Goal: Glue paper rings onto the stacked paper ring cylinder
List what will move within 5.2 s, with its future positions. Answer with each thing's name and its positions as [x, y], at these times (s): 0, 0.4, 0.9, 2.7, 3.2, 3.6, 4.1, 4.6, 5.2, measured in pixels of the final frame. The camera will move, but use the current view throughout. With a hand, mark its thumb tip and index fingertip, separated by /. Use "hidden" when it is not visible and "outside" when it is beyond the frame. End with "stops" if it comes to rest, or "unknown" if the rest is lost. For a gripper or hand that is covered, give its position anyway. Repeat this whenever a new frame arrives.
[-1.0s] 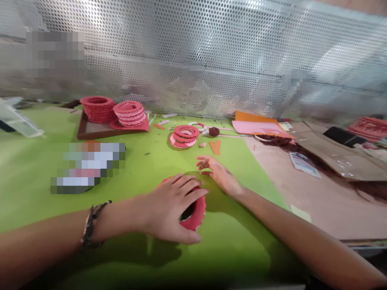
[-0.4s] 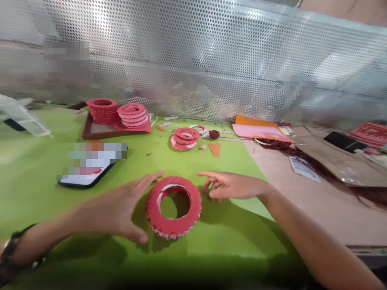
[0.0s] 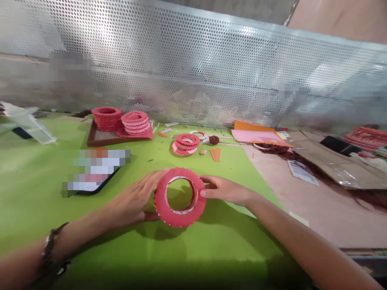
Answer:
stacked red and pink paper ring cylinder: [180, 197] [186, 169] [181, 186] [180, 175] [180, 175] [180, 175] [180, 175] [180, 175] [182, 187]
clear plastic glue bottle: [31, 127] [31, 127] [31, 127] [31, 127] [83, 120] [125, 114] [179, 107] [219, 107] [229, 141]
left hand: [162, 214]/[171, 172] [169, 191]/[175, 153] [165, 187]/[172, 171] [84, 100]/[54, 86] unknown
right hand: [192, 197]/[186, 182] [196, 184]/[197, 161] [196, 196]/[192, 172] [203, 173]/[203, 162] [206, 170]/[207, 161] [208, 153]/[208, 142] [183, 133]/[187, 112] [223, 115]/[224, 113] [239, 126]/[240, 138]

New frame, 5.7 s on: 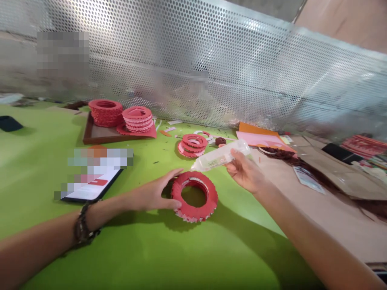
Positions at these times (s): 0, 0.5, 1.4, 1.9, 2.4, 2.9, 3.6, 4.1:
stacked red and pink paper ring cylinder: [194, 197] [194, 197] [195, 197] [195, 197] [196, 197] [200, 197] [205, 200] [206, 201]
clear plastic glue bottle: [221, 156] [221, 155] [205, 152] [207, 152] [216, 152] [219, 155] [220, 157] [224, 158]
left hand: [185, 206]/[182, 171] [186, 207]/[182, 171] [185, 207]/[185, 173] [185, 206]/[185, 173] [188, 209]/[184, 175] [202, 215]/[182, 172] [192, 214]/[187, 167] [199, 217]/[188, 167]
right hand: [230, 149]/[228, 152] [223, 142]/[225, 156] [186, 163]/[194, 167] [190, 159]/[196, 165] [196, 158]/[204, 163] [200, 160]/[206, 166] [200, 165]/[206, 167] [204, 165]/[209, 168]

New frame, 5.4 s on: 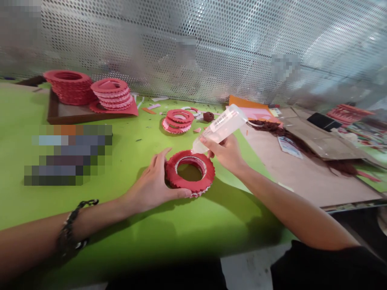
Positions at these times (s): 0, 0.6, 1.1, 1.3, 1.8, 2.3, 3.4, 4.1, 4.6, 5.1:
clear plastic glue bottle: [219, 130] [225, 129] [216, 131] [214, 131] [216, 130] [219, 130] [228, 130] [221, 130] [212, 130] [217, 131]
left hand: [195, 190]/[170, 150] [173, 181]/[183, 134] [191, 189]/[179, 143] [196, 192]/[181, 143] [202, 192]/[183, 148] [201, 191]/[181, 149] [185, 189]/[178, 140] [201, 192]/[178, 145] stops
right hand: [197, 138]/[204, 140] [205, 131]/[208, 139] [194, 138]/[202, 143] [191, 140]/[199, 142] [194, 139]/[201, 145] [198, 139]/[204, 142] [205, 137]/[209, 140] [197, 137]/[204, 142] [190, 138]/[197, 139] [194, 139]/[200, 141]

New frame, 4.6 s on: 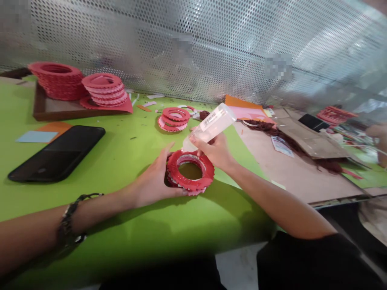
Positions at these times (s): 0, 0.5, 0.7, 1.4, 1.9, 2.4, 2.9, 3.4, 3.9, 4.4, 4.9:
stacked red and pink paper ring cylinder: [190, 172] [191, 172] [190, 172] [191, 172] [190, 172] [189, 181] [189, 175] stops
clear plastic glue bottle: [209, 128] [213, 129] [214, 130] [224, 131] [234, 136] [238, 135] [216, 133] [205, 133] [209, 132] [217, 132] [227, 134]
left hand: [193, 189]/[175, 145] [194, 189]/[175, 144] [196, 189]/[175, 145] [197, 191]/[173, 147] [193, 193]/[172, 148] [177, 201]/[172, 147] [190, 196]/[172, 150] [183, 194]/[171, 153] [188, 194]/[173, 154] [188, 193]/[174, 154] [182, 199]/[172, 155]
right hand: [187, 137]/[194, 137] [190, 137]/[196, 140] [193, 137]/[198, 141] [202, 137]/[205, 140] [213, 141]/[218, 147] [215, 136]/[218, 144] [191, 142]/[198, 143] [182, 144]/[188, 144] [186, 141]/[190, 142] [195, 140]/[202, 144] [205, 139]/[211, 143]

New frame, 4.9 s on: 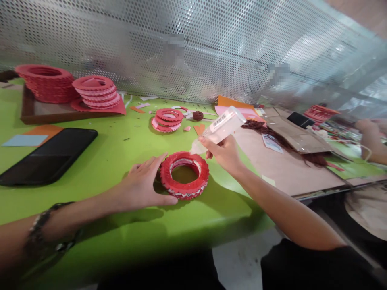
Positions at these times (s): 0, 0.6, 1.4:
clear plastic glue bottle: [218, 131] [214, 131] [207, 131]
left hand: [177, 196]/[167, 155] [183, 197]/[170, 145] [187, 195]/[170, 152]
right hand: [197, 137]/[203, 141] [190, 139]/[198, 141] [186, 139]/[193, 144]

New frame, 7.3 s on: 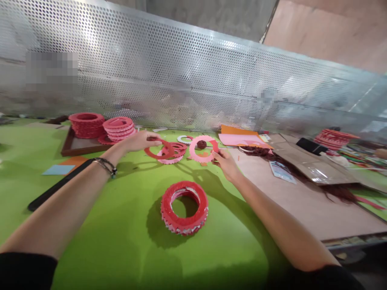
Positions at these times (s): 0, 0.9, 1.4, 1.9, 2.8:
pink and red scalloped paper ring: [204, 149] [200, 154] [199, 155] [198, 157] [196, 159]
red scalloped paper ring: [158, 148] [144, 151] [137, 153] [136, 161] [136, 161]
left hand: [163, 145]/[161, 143] [148, 141]/[144, 139] [138, 140]/[138, 136] unknown
right hand: [208, 151]/[210, 154] [205, 155]/[207, 158] [204, 156]/[205, 158] [202, 158]/[204, 160] [201, 159]/[202, 161]

